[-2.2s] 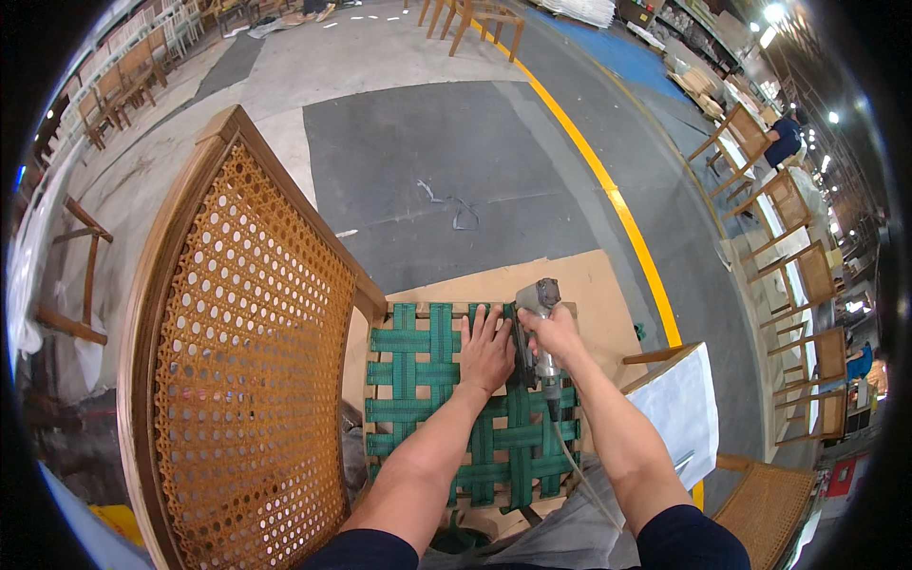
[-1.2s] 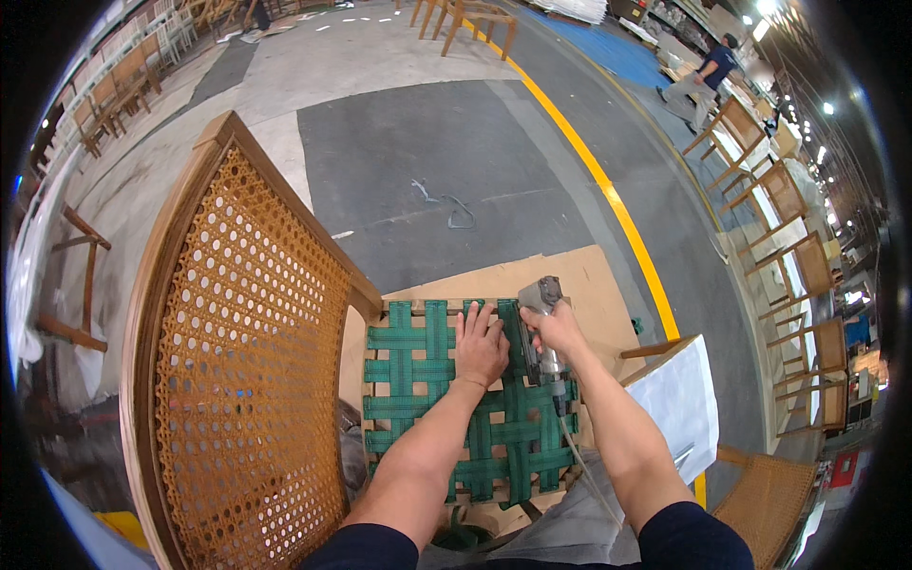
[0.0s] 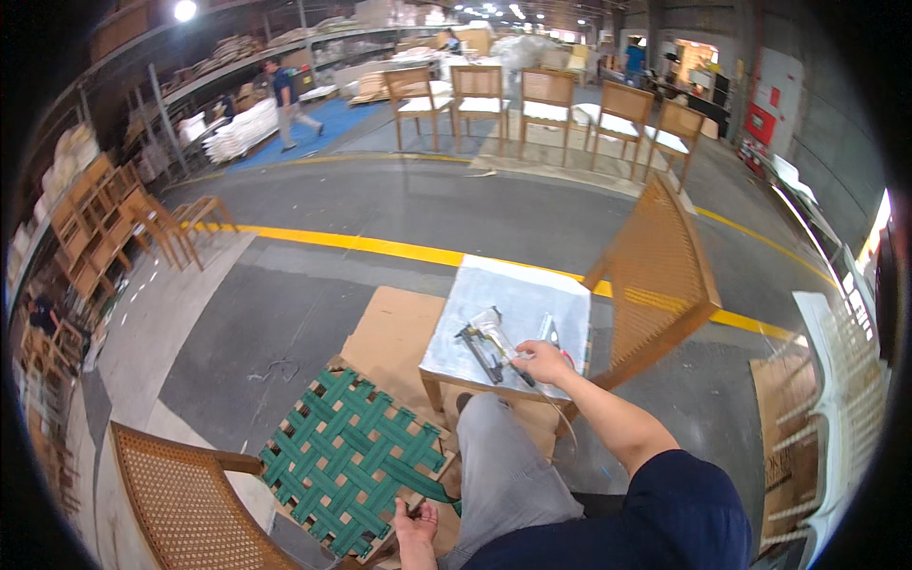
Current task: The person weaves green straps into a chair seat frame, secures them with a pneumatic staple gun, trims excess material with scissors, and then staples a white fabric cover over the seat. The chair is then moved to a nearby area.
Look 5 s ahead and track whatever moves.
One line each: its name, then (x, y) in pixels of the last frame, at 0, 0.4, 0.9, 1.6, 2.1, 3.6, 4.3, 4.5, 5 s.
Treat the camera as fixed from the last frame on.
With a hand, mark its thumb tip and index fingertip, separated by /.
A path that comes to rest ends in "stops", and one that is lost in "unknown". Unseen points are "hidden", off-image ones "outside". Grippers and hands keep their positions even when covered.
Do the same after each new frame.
pneumatic staple gun: (490, 343) (498, 345) (498, 345) (498, 345) (498, 345) (498, 345) (498, 345) (498, 345) (517, 344)
long green webbing strap: (425, 484) (425, 484) (429, 480) (436, 494) (437, 493) (438, 503) (440, 490) (434, 486) (430, 485)
left hand: (389, 493)/(413, 498) (374, 480)/(398, 479) (445, 479)/(453, 481) (418, 482)/(388, 462) (422, 479)/(399, 453) (417, 515)/(429, 504) (408, 491)/(418, 480) (402, 483)/(410, 472) (395, 481)/(403, 470)
right hand: (510, 362)/(516, 347) (498, 376)/(496, 364) (422, 462)/(428, 459) (447, 491)/(449, 486) (433, 473)/(440, 491) (407, 442)/(398, 456) (431, 476)/(435, 489) (446, 482)/(456, 485) (511, 344)/(516, 337)

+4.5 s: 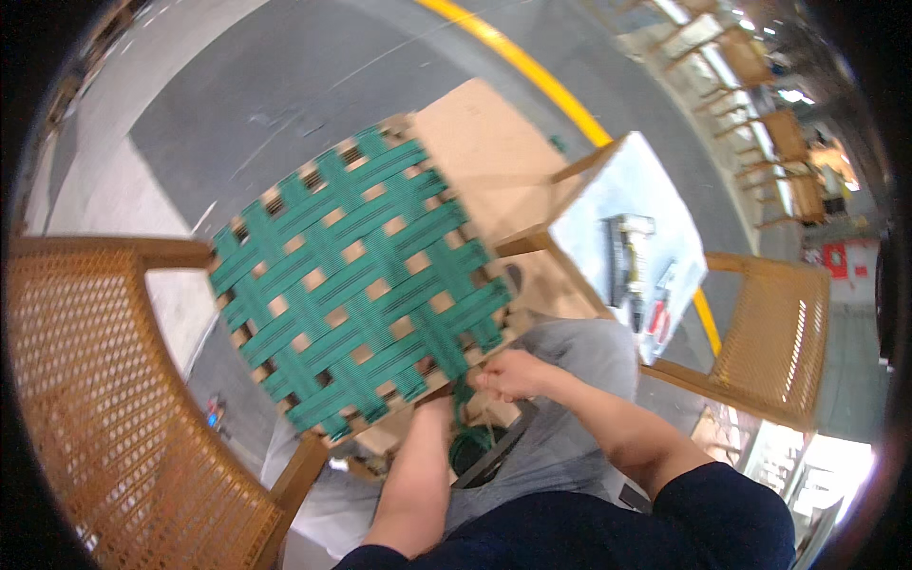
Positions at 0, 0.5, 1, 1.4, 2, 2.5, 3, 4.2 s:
pneumatic staple gun: (630, 256) (632, 262) (581, 368) (513, 389) (502, 393) (530, 393) (532, 392) (499, 387)
long green webbing strap: (452, 363) (454, 365) (460, 340) (464, 340) (463, 338) (472, 357) (452, 393) (443, 387)
left hand: (410, 338)/(425, 326) (406, 336)/(422, 326) (421, 320)/(427, 316) (423, 329)/(429, 325) (432, 323)/(440, 319) (484, 357)/(492, 361) (453, 361)/(464, 362) (436, 314)/(454, 327)
right hand: (482, 378)/(487, 384) (630, 260)/(634, 254) (560, 361)/(560, 346) (487, 392)/(495, 380) (476, 398)/(486, 392) (506, 389)/(512, 384) (507, 388)/(511, 378) (477, 388)/(489, 379)

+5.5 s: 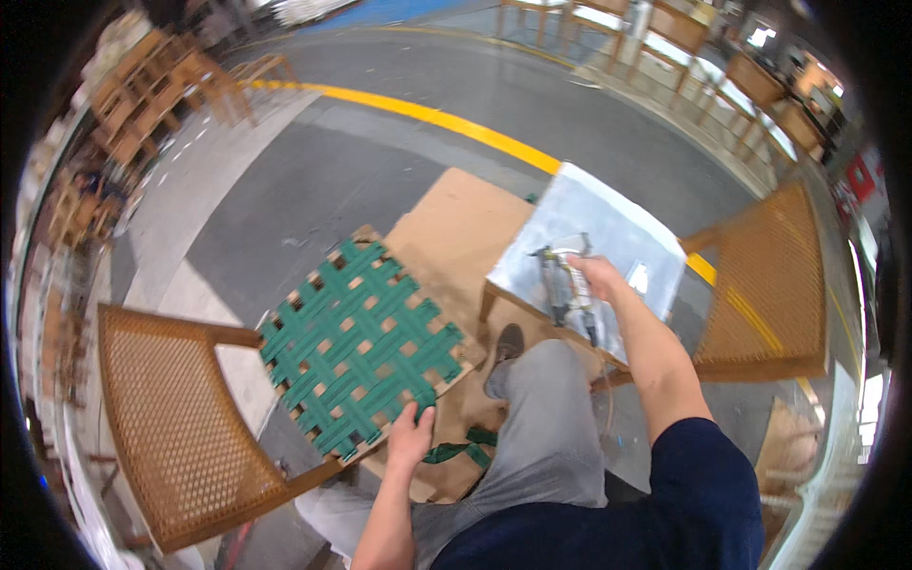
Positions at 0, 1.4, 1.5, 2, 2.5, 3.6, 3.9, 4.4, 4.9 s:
red-handled scissors: hidden (452, 385) (455, 381) (620, 310) (627, 328) stops
long green webbing strap: (453, 452) (416, 447) (417, 448) (392, 449) (324, 472) (361, 476) (371, 474) (424, 385) (435, 374)
left hand: (432, 408)/(421, 402) (385, 392)/(396, 392) (390, 389)/(401, 390) (349, 416)/(343, 397) (363, 466)/(350, 476) (324, 470)/(321, 456) (310, 449)/(289, 431) (367, 371)/(360, 364) (373, 367)/(366, 364)
right hand: (565, 255)/(563, 266) (466, 390)/(449, 372) (463, 387)/(448, 374) (611, 300)/(634, 295) (584, 293)/(594, 278) (417, 412)/(409, 389) (421, 493)/(423, 493) (482, 403)/(488, 403) (376, 391)/(376, 395)

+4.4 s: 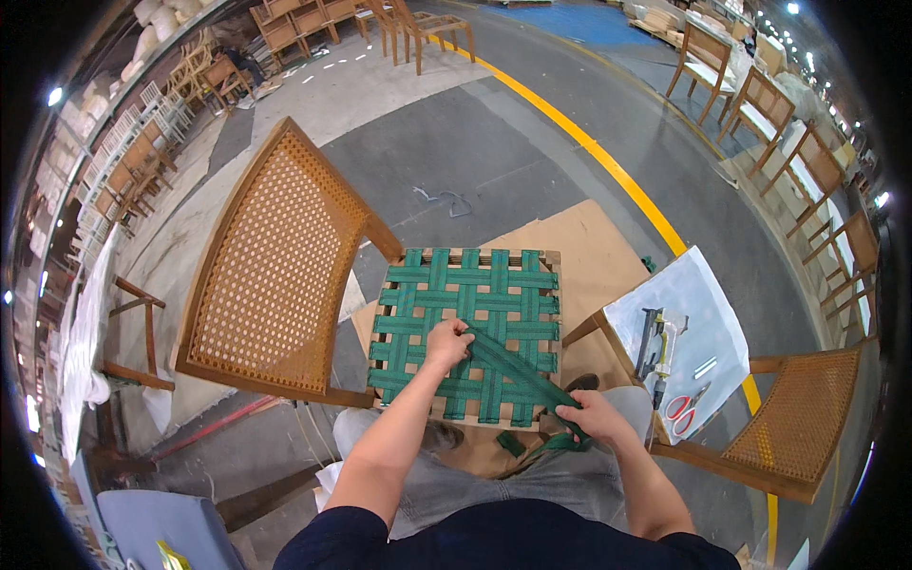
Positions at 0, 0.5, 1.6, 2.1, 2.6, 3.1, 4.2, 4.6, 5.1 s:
long green webbing strap: (516, 372) (525, 369) (525, 376) (520, 393) (506, 366) (498, 379) (495, 360) stops
left hand: (470, 336)/(466, 328) (473, 336)/(467, 330) (457, 319)/(456, 334) (436, 310)/(434, 320) (436, 299)/(435, 313) (443, 336)/(437, 323) (437, 333)/(460, 330) (403, 276)/(396, 267) (419, 283)/(414, 274)
right hand: (557, 410)/(560, 413) (470, 357)/(465, 360) (470, 316)/(460, 327) (473, 355)/(473, 359) (528, 389)/(537, 365) (456, 325)/(456, 318) (451, 312)/(451, 310) (421, 265)/(421, 270) (415, 264)/(416, 263)

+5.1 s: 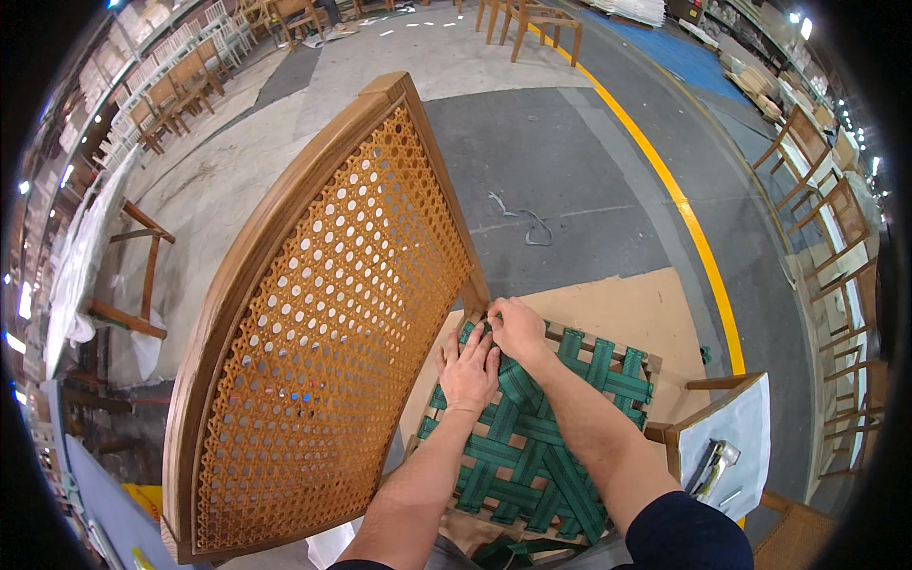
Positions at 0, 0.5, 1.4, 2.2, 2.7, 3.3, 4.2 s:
pneumatic staple gun: (712, 469) (712, 469) (723, 469) (537, 333) (534, 338) (525, 340) (590, 359)
long green webbing strap: (559, 470) (560, 478) (569, 488) (563, 487) (562, 484) (561, 488) (567, 496)
right hand: (493, 318)/(494, 316) (621, 340)/(613, 334) (721, 467)/(732, 454) (507, 325)/(517, 319) (501, 330)/(510, 322) (496, 341)/(503, 336) (572, 351)/(576, 352)

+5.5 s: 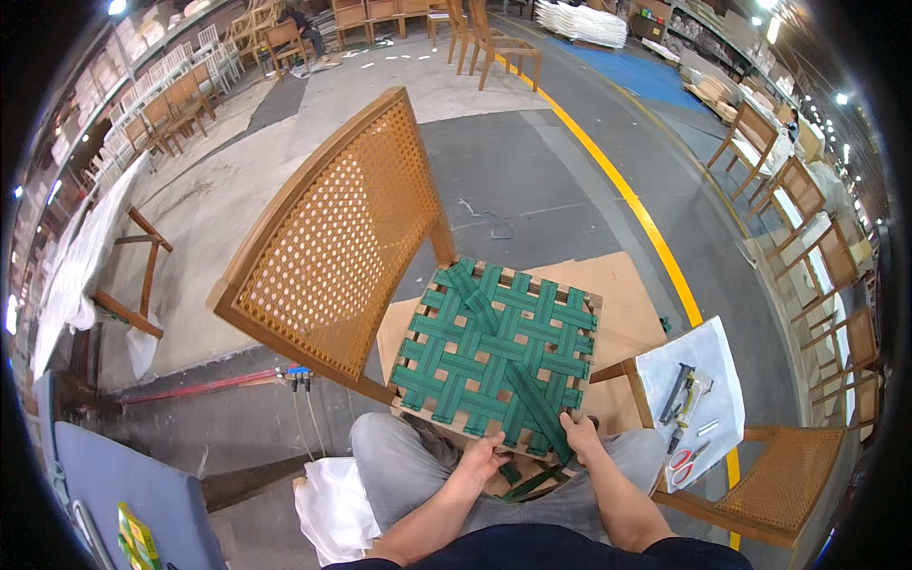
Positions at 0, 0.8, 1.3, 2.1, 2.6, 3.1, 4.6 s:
pneumatic staple gun: (685, 398) (685, 398) (685, 398) (685, 398) (685, 398) (685, 398) (704, 400)
long green webbing strap: (537, 408) (539, 448) (541, 444) (529, 418) (521, 419) (510, 415) (513, 408)
cane-back chair with green webbed seat: (435, 335) (442, 314) (435, 325) (443, 323) (443, 323) (434, 319) (443, 325)
left hand: (502, 428)/(503, 425) (503, 398)/(509, 407) (541, 448)/(558, 466) (461, 389)/(464, 410) (459, 390)/(467, 409) (458, 393)/(458, 407) (524, 451)/(505, 463)
right hand: (558, 413)/(567, 414) (529, 460)/(532, 466) (536, 405)/(519, 420) (521, 447)/(518, 459) (521, 457)/(520, 468) (509, 448)/(511, 454) (700, 392)/(705, 382)

